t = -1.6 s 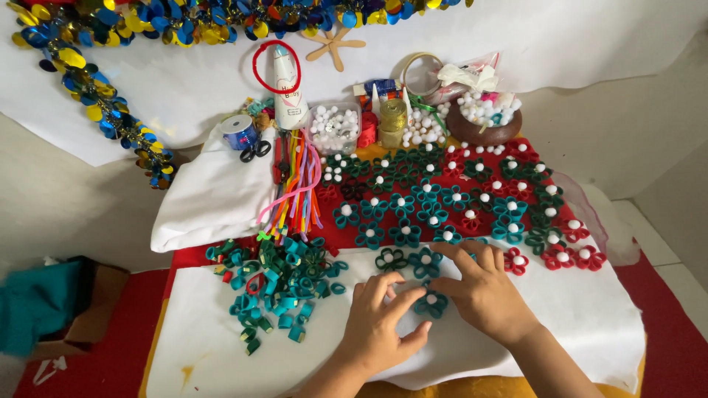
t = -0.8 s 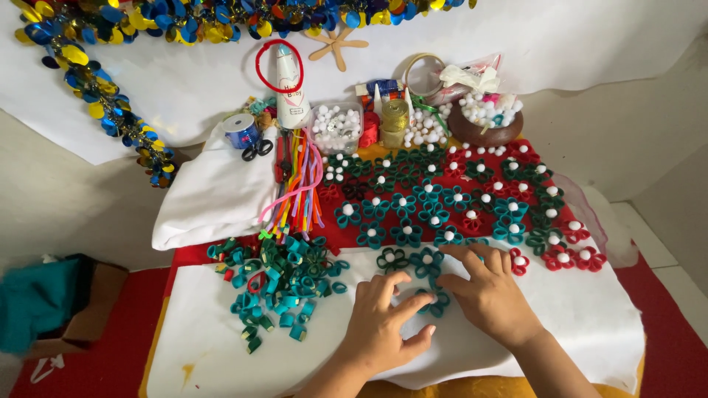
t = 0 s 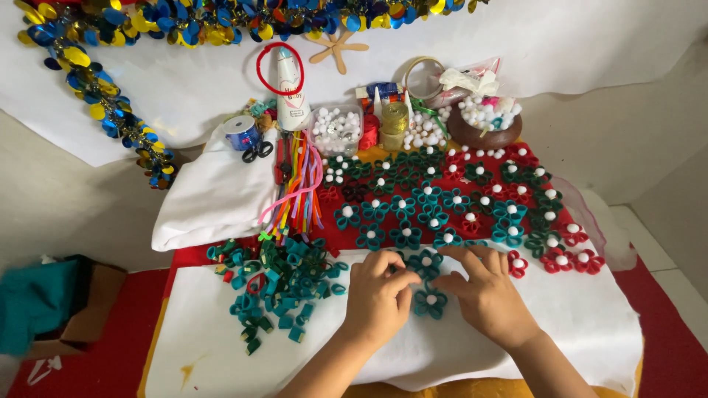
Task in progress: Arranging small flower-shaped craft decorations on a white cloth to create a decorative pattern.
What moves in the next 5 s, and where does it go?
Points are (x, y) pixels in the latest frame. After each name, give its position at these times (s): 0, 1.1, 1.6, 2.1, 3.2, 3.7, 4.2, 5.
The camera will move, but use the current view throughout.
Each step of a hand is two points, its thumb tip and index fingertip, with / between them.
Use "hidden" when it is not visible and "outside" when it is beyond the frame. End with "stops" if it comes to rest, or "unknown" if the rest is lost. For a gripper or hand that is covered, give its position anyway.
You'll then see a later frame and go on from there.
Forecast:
small teal fabric loop: hidden hidden (439, 264) (438, 261) (329, 235) (257, 270) hidden hidden
left hand: (404, 283)/(419, 283) (420, 278)/(416, 294) (417, 282)/(416, 294) (412, 283)/(415, 290) (321, 245)/(320, 241) (267, 268)/(266, 269) (240, 258)/(243, 242) (296, 240)/(288, 236)
right hand: (455, 277)/(436, 285) (456, 307)/(446, 299) (457, 304)/(445, 303) (454, 303)/(446, 301) (456, 306)/(448, 299) (478, 300)/(479, 297) stops

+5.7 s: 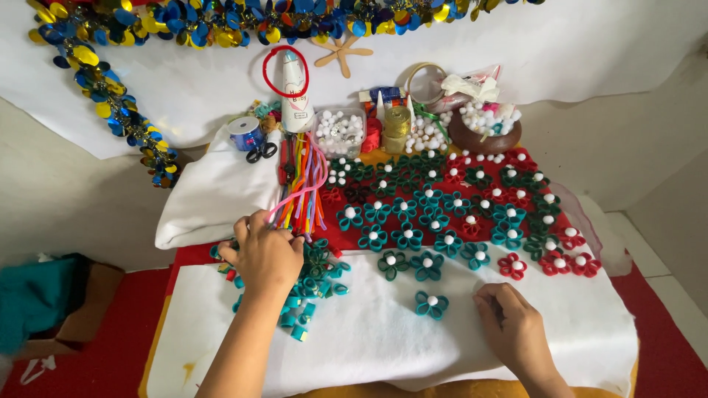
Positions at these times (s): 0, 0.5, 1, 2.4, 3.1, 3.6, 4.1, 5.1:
small teal fabric loop: hidden (290, 239) (357, 302) (433, 285) (429, 291) stops
left hand: (299, 243)/(291, 245) (287, 225)/(281, 244) (356, 316)/(355, 299) (418, 338)/(391, 330) (425, 335)/(398, 331) (425, 338)/(400, 320) (423, 329)/(405, 301) (414, 318)/(414, 294)
right hand: (481, 301)/(482, 299) (481, 302)/(481, 300) (507, 297)/(507, 301) (447, 284)/(435, 287) (439, 290)/(432, 298) (446, 285)/(432, 297) (453, 288)/(444, 292) (456, 314)/(455, 294)

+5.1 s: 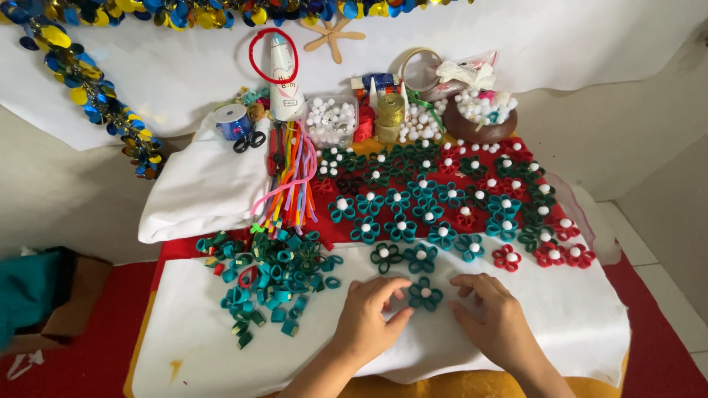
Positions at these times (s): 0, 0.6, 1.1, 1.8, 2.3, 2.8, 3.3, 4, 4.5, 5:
teal loop flower with white pom-pom center: (425, 294) (424, 295) (424, 295) (418, 296) (420, 293) (402, 293) stops
left hand: (411, 311)/(410, 287) (409, 308)/(411, 302) (391, 294)/(384, 304) (397, 300)/(386, 311) (393, 303)/(386, 312) (384, 291)/(378, 306) (396, 314)/(390, 288) (397, 305)/(394, 277) (396, 307)/(399, 273) (394, 306)/(403, 272)
right hand: (453, 307)/(452, 287) (428, 321)/(444, 290) (412, 315)/(421, 276) (405, 310)/(415, 277) (416, 312)/(414, 287) (395, 312)/(386, 284) (434, 292)/(428, 288) (430, 298)/(422, 294) stops

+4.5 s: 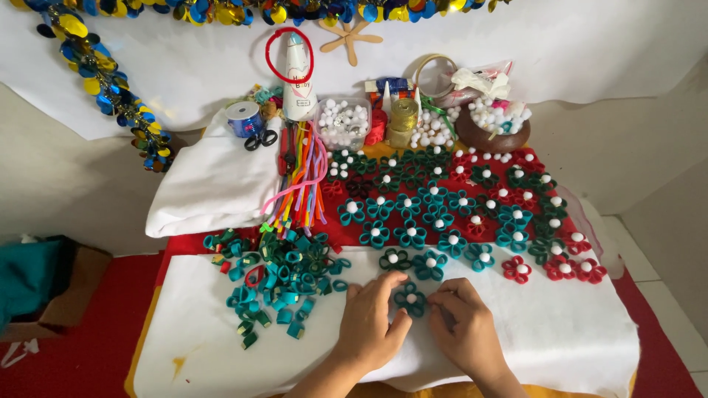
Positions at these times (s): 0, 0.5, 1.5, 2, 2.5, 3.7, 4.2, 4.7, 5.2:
left hand: (402, 312)/(406, 279) (401, 311)/(411, 277) (397, 323)/(406, 285) (402, 320)/(403, 294) (401, 321)/(401, 312) (401, 320)/(394, 309) (402, 320)/(399, 313) (403, 319)/(403, 312) (407, 318)/(408, 310)
right hand: (435, 308)/(428, 301) (435, 308)/(428, 300) (423, 323)/(418, 314) (425, 320)/(421, 311) (429, 320)/(423, 308) (435, 314)/(432, 304) (426, 319)/(427, 316) (421, 317)/(420, 310) (421, 317)/(424, 305)

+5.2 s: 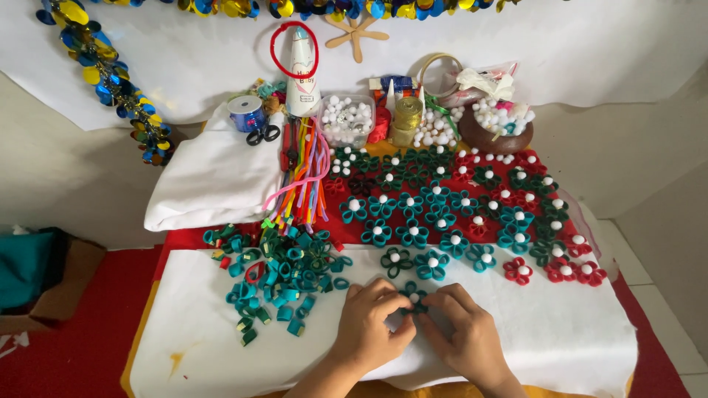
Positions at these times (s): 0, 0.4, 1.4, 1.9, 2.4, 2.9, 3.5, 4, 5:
left hand: (409, 317)/(410, 309) (391, 309)/(395, 296) (409, 322)/(414, 274) (408, 319)/(410, 274) (404, 314)/(406, 275) (397, 311)/(397, 278) (395, 311)/(398, 280) (396, 306)/(400, 301) (402, 300)/(396, 313)
right hand: (422, 316)/(426, 304) (445, 303)/(432, 285) (429, 321)/(425, 286) (427, 316)/(426, 286) (432, 321)/(416, 296) (429, 321)/(412, 297) (430, 320)/(416, 296) (463, 303)/(463, 304) (469, 296)/(452, 327)

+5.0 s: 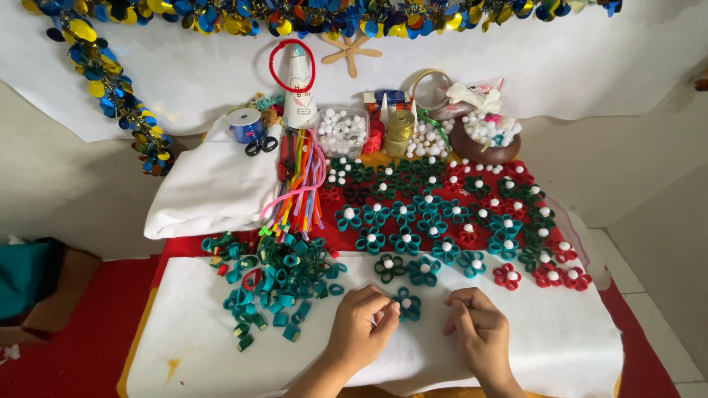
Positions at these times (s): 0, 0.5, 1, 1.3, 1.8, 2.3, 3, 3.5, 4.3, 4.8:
left hand: (396, 305)/(390, 318) (396, 305)/(389, 320) (396, 306)/(392, 318) (397, 307)/(391, 319) (396, 306)/(390, 319) (390, 306)/(391, 302) (386, 308)/(386, 300) (393, 315)/(393, 297) (400, 327)/(397, 294) (397, 319)/(393, 292)
right hand: (461, 302)/(445, 332) (471, 308)/(451, 312) (451, 308)/(449, 310) (461, 305)/(461, 309) (469, 299)/(475, 308) (450, 306)/(450, 326) (427, 313)/(425, 302) (433, 317)/(423, 307) (437, 316)/(424, 304) (433, 323)/(412, 303)

